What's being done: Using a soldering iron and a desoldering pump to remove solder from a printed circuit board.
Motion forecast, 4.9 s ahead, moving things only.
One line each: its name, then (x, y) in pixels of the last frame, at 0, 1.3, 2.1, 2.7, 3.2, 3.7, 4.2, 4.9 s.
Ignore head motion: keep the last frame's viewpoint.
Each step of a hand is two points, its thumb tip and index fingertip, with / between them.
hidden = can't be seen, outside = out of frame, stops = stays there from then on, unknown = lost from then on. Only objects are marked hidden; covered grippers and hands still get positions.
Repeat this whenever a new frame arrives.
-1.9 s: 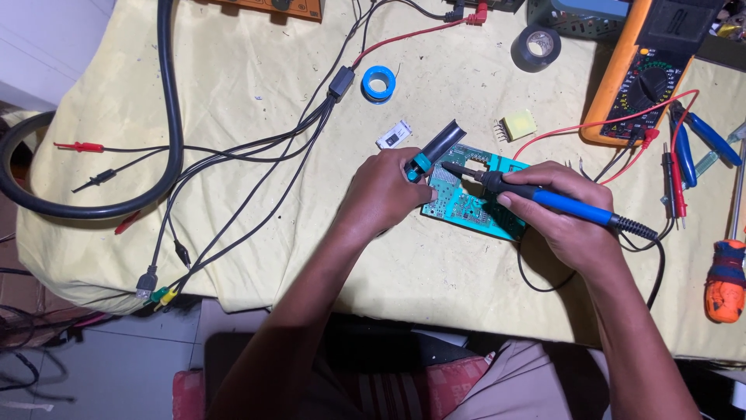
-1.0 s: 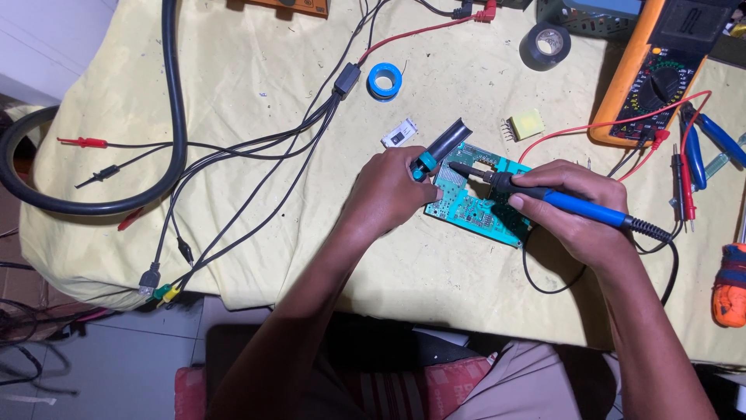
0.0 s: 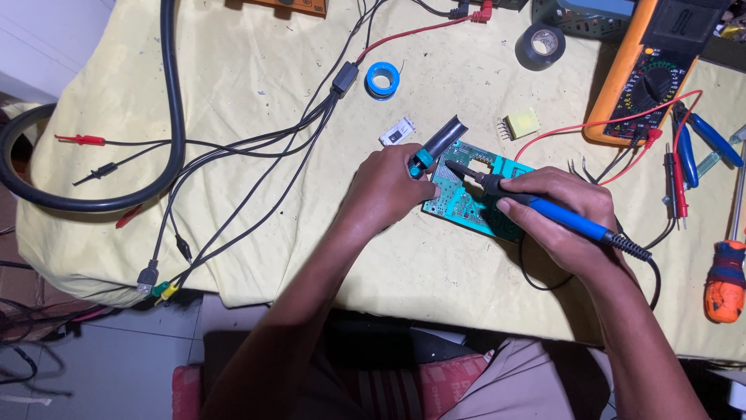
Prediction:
blue soldering iron: (537, 204) (534, 206) (535, 207) (638, 201) (662, 264) (647, 286) (640, 291) (639, 292)
black and teal desoldering pump: (418, 165) (379, 77) (394, 86) (414, 77) (363, 179) (372, 176) (366, 176) (373, 224)
left hand: (437, 190)/(431, 181) (389, 68)/(391, 51) (404, 79)/(406, 61) (433, 78)/(438, 37) (326, 101)/(385, 149) (343, 126)/(365, 118) (381, 158)/(379, 122) (312, 166)/(383, 243)
right hand: (502, 201)/(503, 188) (500, 204)/(501, 191) (500, 203)/(501, 191) (597, 188)/(617, 172) (634, 250)/(649, 241) (627, 273)/(640, 263) (622, 278)/(635, 270) (622, 280)/(635, 270)

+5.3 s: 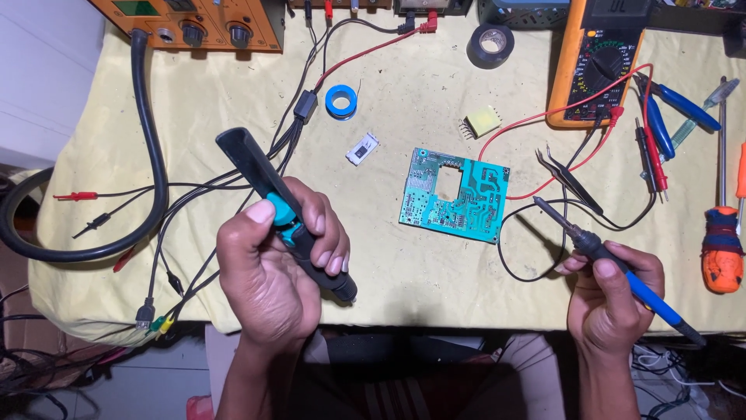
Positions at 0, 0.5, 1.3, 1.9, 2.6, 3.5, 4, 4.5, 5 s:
blue soldering iron: (619, 272) (617, 271) (616, 268) (622, 269) (620, 269) (617, 265) (618, 261) (551, 205) (541, 200)
black and teal desoldering pump: (296, 233) (280, 234) (297, 230) (395, 203) (385, 199) (383, 200) (378, 199) stops
left hand: (263, 209)/(315, 230) (250, 213)/(295, 230) (271, 210)/(311, 225) (428, 218)/(391, 217) (415, 218)/(396, 212) (408, 217)/(397, 206) (402, 214)/(396, 205) (393, 217)/(400, 196) (392, 216)/(401, 196)
right hand: (601, 261)/(613, 250) (599, 261)/(612, 250) (600, 262)/(612, 249) (600, 260)/(616, 249) (603, 260)/(617, 249) (588, 255)/(613, 243) (594, 251)/(611, 237) (520, 195)/(532, 182) (507, 189)/(517, 176)

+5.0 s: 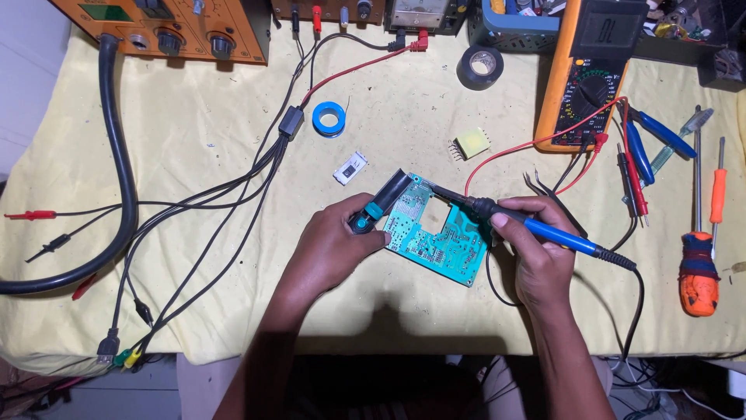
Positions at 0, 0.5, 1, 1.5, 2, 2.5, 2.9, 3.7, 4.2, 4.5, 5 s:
blue soldering iron: (530, 226) (529, 226) (525, 211) (524, 206) (524, 200) (523, 196) (521, 205) (519, 208) (527, 216) (526, 217) (528, 207)
right hand: (496, 214)/(506, 201) (491, 215)/(501, 202) (486, 215)/(491, 195) (486, 210)/(490, 193) (484, 203)/(488, 188) (483, 202)/(486, 188) (485, 208)/(488, 194) (484, 210)/(486, 196) (493, 211)/(500, 194) stops

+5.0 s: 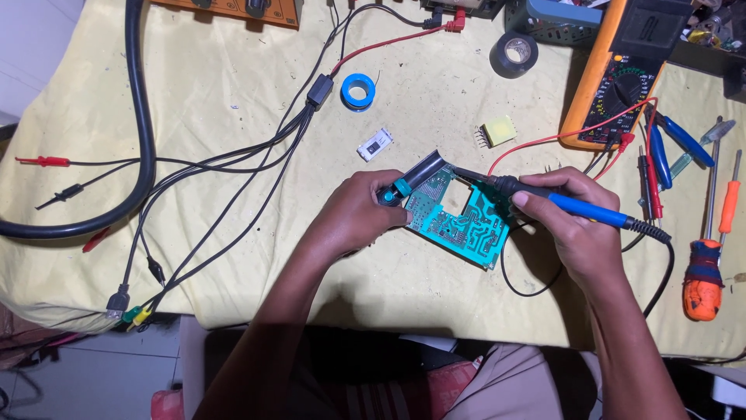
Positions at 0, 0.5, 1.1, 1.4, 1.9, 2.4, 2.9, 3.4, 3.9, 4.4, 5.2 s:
blue soldering iron: (554, 199) (551, 194) (552, 183) (552, 184) (552, 182) (551, 185) (548, 192) (550, 192) (549, 196) (549, 194) (548, 189)
black and teal desoldering pump: (394, 192) (392, 193) (393, 192) (393, 192) (393, 192) (394, 193) (394, 195) (393, 195) (393, 195) (366, 131) (410, 75)
left hand: (409, 218)/(414, 208) (408, 216)/(417, 206) (407, 216)/(419, 205) (407, 216)/(419, 205) (405, 215)/(413, 208) (405, 219)/(417, 206) (404, 220)/(413, 209) (403, 220)/(407, 209) (402, 219)/(411, 199) (390, 123)/(367, 100) (422, 58)/(424, 54)
right hand: (517, 196)/(522, 182) (509, 196)/(512, 181) (512, 186)/(514, 173) (511, 188)/(510, 177) (511, 186)/(511, 175) (510, 191)/(510, 177) (508, 197)/(507, 181) (511, 197)/(512, 181) (510, 199)/(510, 184) (511, 197)/(513, 182) (511, 193)/(513, 178)

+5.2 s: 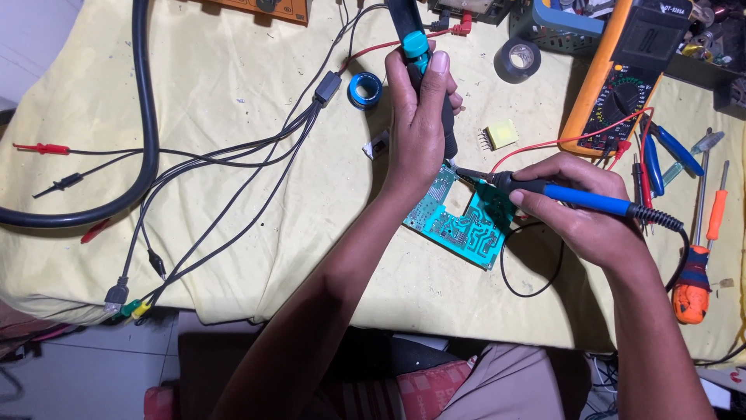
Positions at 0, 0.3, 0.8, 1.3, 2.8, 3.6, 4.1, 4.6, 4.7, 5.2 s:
blue soldering iron: (552, 192) (553, 193) (563, 190) (615, 195) (619, 297) (693, 397) (727, 417) outside outside outside
black and teal desoldering pump: (424, 76) (421, 87) (452, 98) (496, 108) (405, 259) (572, 403) outside outside outside outside
left hand: (438, 59)/(439, 56) (432, 74)/(432, 66) (473, 89)/(462, 87) (521, 109)/(506, 103) (410, 236)/(417, 208) outside/(558, 356) outside/(569, 376) outside/(593, 384) outside/(594, 395) outside/(586, 372)
right hand: (516, 195)/(518, 180) (515, 195)/(518, 180) (523, 192)/(527, 178) (574, 187)/(586, 173) (596, 288)/(608, 274) (661, 405)/(655, 345) outside/(697, 382) outside/(679, 408) outside outside/(719, 397)

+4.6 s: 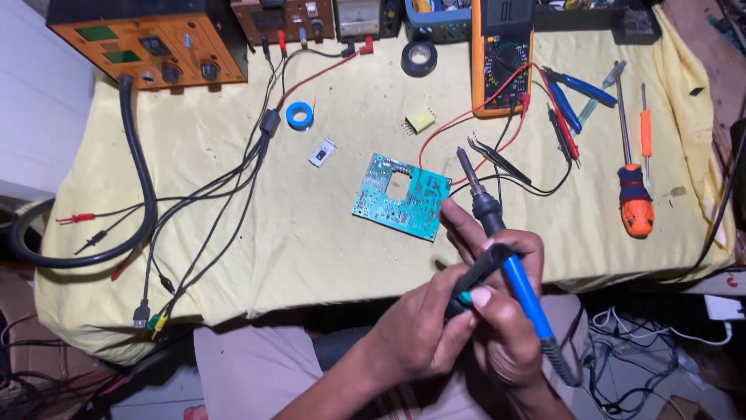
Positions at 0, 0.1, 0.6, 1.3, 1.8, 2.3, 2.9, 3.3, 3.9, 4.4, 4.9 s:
blue soldering iron: (513, 268) (556, 251) (525, 236) (495, 217) (505, 188) (481, 205) (518, 195) (472, 171) (466, 167) (467, 173) (466, 176)
black and teal desoldering pump: (462, 299) (472, 307) (456, 289) (447, 253) (444, 231) (359, 164) stops
left hand: (470, 316)/(474, 269) (484, 329)/(480, 279) (470, 305)/(470, 263) (460, 270)/(461, 231) (458, 251)/(458, 211) (370, 174)/(361, 167) (377, 174)/(360, 171) (371, 179)/(360, 173) (367, 177)/(360, 173) stops
right hand: (477, 295)/(494, 251) (510, 291)/(539, 238) (484, 275)/(508, 231) (466, 241)/(477, 206) (472, 216)/(485, 180) (447, 199)/(452, 183) (504, 188)/(505, 162) (444, 162)/(447, 157) (438, 157)/(441, 152) (442, 168)/(447, 159) (439, 171)/(446, 162)

